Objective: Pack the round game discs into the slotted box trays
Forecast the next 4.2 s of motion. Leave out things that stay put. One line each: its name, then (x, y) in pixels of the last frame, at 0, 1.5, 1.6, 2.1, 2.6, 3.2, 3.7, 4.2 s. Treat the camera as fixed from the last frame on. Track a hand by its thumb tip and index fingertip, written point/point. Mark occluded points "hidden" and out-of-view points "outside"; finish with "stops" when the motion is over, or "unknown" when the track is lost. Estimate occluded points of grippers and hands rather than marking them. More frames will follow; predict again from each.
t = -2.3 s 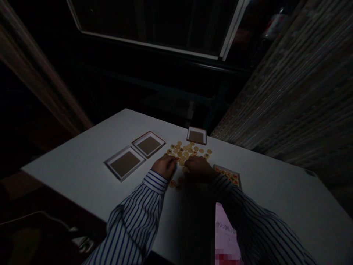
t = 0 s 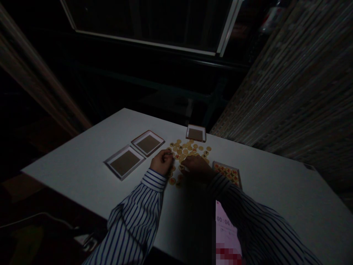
left hand: (172, 156)/(171, 153) (171, 157)/(172, 155) (171, 157)/(172, 155) (177, 161)/(178, 155) (178, 161)/(180, 155) (180, 161)/(180, 155) (181, 162)/(179, 155) (187, 163)/(182, 155)
right hand: (182, 171)/(183, 166) (183, 165)/(183, 164) (183, 165)/(182, 163) (181, 157)/(179, 157) (181, 156)/(179, 157) (182, 157)/(180, 157) (192, 154)/(190, 153) (216, 153)/(210, 152)

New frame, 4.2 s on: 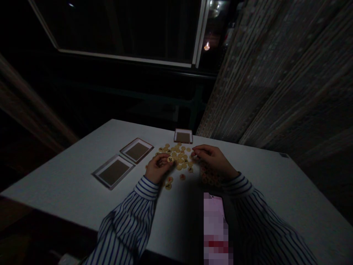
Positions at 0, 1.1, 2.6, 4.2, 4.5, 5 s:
round wooden game disc: (170, 159) (199, 155) (202, 165) hidden hidden hidden
left hand: (173, 163)/(169, 158) (202, 155)/(199, 152) (202, 163)/(201, 164) (199, 164)/(199, 164) stops
right hand: (196, 151)/(192, 151) (215, 155)/(210, 152) (203, 168)/(202, 165) (207, 174)/(207, 176) (206, 175)/(207, 176) (207, 178)/(206, 178)

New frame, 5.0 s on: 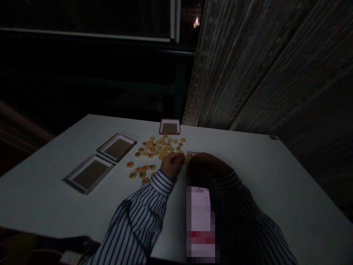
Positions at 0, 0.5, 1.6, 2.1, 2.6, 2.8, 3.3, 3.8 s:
left hand: (184, 156)/(184, 157) (183, 156)/(184, 156) (179, 152)/(178, 151) (155, 148)/(156, 147) (162, 150)/(161, 148) (176, 152)/(176, 149) (179, 165)/(177, 158) (177, 165)/(175, 160)

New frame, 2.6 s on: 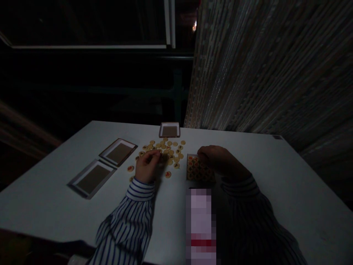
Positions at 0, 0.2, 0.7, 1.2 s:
left hand: (160, 153)/(160, 151) (175, 155)/(175, 152) (179, 168)/(177, 161) (178, 168)/(175, 163)
right hand: (202, 154)/(202, 158) (202, 155)/(203, 158) (201, 161)/(198, 159) (198, 160)/(195, 159)

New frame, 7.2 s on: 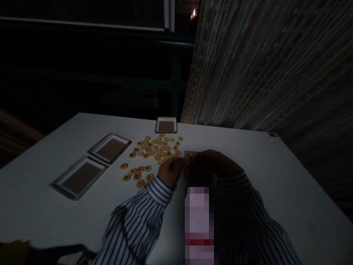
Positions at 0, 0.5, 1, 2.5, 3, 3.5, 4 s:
left hand: (182, 162)/(182, 160) (182, 163)/(183, 161) (182, 164)/(184, 161) (184, 165)/(185, 163) (185, 165)/(187, 163) (159, 158)/(159, 154) (144, 165)/(145, 158)

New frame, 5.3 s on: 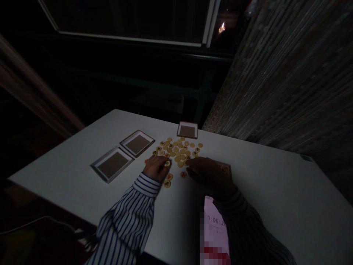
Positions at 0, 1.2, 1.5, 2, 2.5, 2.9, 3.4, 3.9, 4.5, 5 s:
round wooden game disc: (167, 163) (178, 159) (185, 158) (208, 161) (214, 160) hidden hidden hidden hidden hidden
left hand: (167, 167)/(170, 160) (179, 164)/(177, 155) (187, 163)/(186, 154) (211, 167)/(208, 157) (217, 167)/(213, 156) (214, 173)/(212, 162) (221, 177)/(218, 169) (221, 176)/(219, 170) (219, 175)/(217, 170) (215, 171)/(215, 169)
right hand: (190, 169)/(187, 165) (215, 163)/(211, 157) (223, 162)/(218, 156) (230, 163)/(225, 157) (235, 163)/(230, 157) (236, 165)/(229, 158) (234, 169)/(226, 163) (228, 175)/(219, 170) (224, 176)/(219, 169) (224, 176)/(220, 171)

